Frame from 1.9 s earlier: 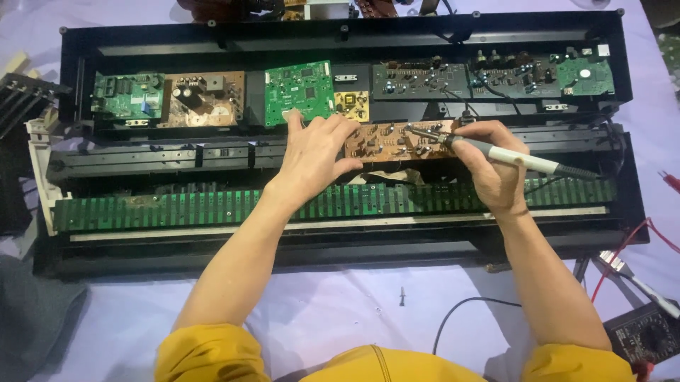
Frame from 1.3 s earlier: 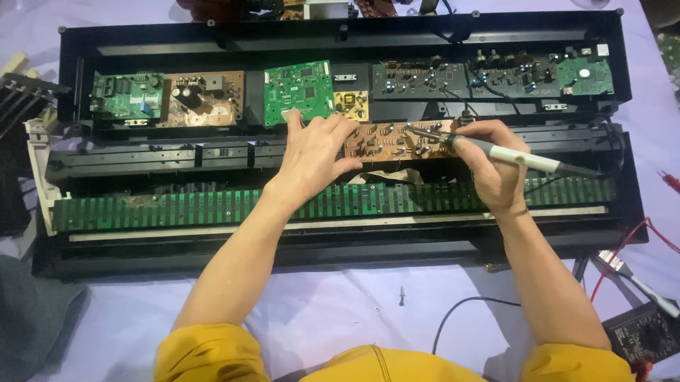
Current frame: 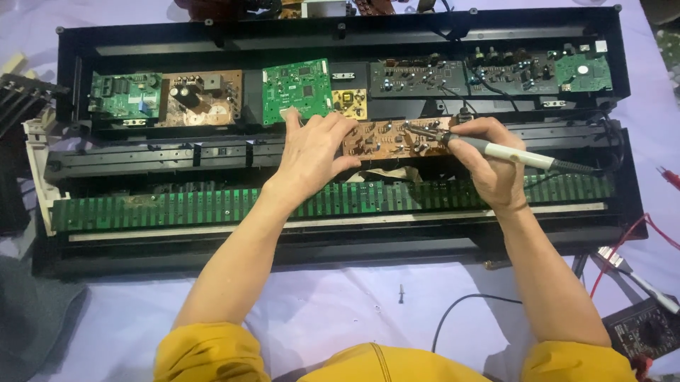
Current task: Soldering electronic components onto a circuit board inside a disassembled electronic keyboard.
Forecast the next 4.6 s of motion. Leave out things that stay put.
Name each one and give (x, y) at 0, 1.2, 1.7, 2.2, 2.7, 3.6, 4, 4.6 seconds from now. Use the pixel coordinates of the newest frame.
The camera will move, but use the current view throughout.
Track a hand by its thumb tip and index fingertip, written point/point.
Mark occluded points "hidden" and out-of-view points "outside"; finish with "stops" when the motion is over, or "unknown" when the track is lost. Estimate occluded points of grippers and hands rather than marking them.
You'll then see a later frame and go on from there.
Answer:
white and grey soldering iron: (489, 150) (490, 148) (475, 160) (444, 172) (434, 183) (432, 176) (437, 174) (443, 169)
left hand: (361, 167)/(354, 124) (359, 165)/(352, 123) (356, 163)/(351, 123) (357, 162)/(353, 128) (355, 162)/(352, 128) (356, 159)/(354, 136) (358, 147)/(356, 135) (358, 137)/(357, 134)
right hand: (449, 141)/(453, 132) (454, 140)/(454, 138) (434, 152)/(438, 142) (404, 169)/(410, 156) (399, 177)/(401, 164) (397, 167)/(398, 153) (401, 164)/(403, 151) (409, 158)/(412, 148)

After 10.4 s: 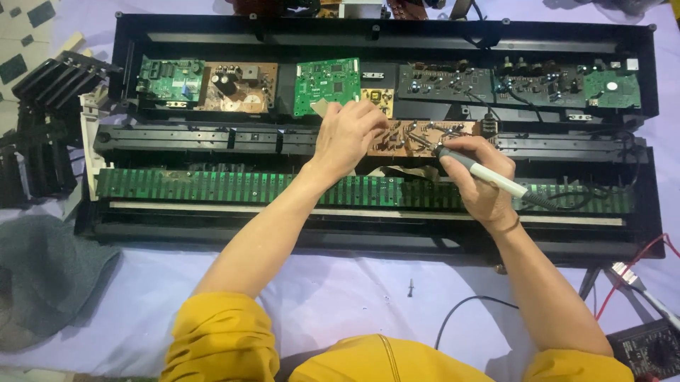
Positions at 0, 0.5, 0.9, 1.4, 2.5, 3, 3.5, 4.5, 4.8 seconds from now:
white and grey soldering iron: (475, 169) (475, 169) (488, 166) (499, 166) (495, 169) (476, 172) (474, 172) (487, 169) (483, 169)
left hand: (384, 128)/(386, 124) (384, 128)/(384, 126) (392, 132)/(389, 129) (386, 132)/(386, 130) (386, 153)/(384, 140) stops
right hand: (441, 155)/(445, 145) (442, 155)/(446, 145) (454, 151)/(456, 141) (466, 149)/(465, 144) (461, 155)/(460, 147) (437, 168)/(438, 150) (435, 168)/(437, 152) (450, 162)/(449, 149) (447, 163)/(446, 150)

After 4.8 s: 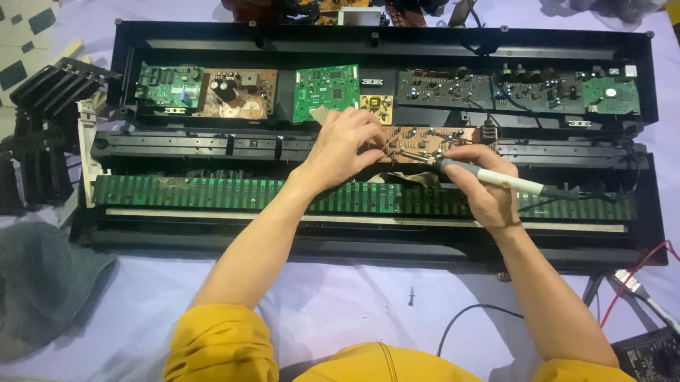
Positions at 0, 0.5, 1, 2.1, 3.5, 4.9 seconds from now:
left hand: (383, 158)/(380, 147) (383, 157)/(380, 147) (382, 158)/(380, 148) (382, 158)/(379, 147) (403, 158)/(400, 149) (405, 163)/(398, 154)

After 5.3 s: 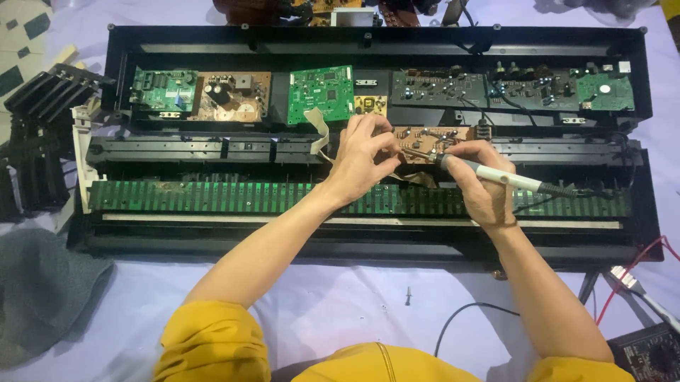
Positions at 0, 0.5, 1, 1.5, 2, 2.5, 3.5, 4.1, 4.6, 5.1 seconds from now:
white and grey soldering iron: (480, 172) (483, 172) (498, 170) (501, 169) (499, 167) (503, 168) (533, 160) (531, 158) (531, 160) (502, 168)
left hand: (399, 162)/(393, 153) (400, 163)/(397, 147) (398, 154)/(394, 151) (390, 138)/(393, 138) (398, 153)/(392, 149) (388, 132)/(390, 132) (424, 159)/(423, 150) (434, 160)/(429, 155) (394, 122)/(393, 118) (357, 133)/(357, 130)
right hand: (446, 160)/(447, 152) (450, 159)/(450, 151) (465, 151)/(461, 150) (469, 151)/(466, 147) (468, 150)/(465, 146) (473, 149)/(467, 145) (505, 140)/(497, 145) (505, 139)/(498, 147) (505, 139)/(499, 143) (469, 151)/(471, 146)

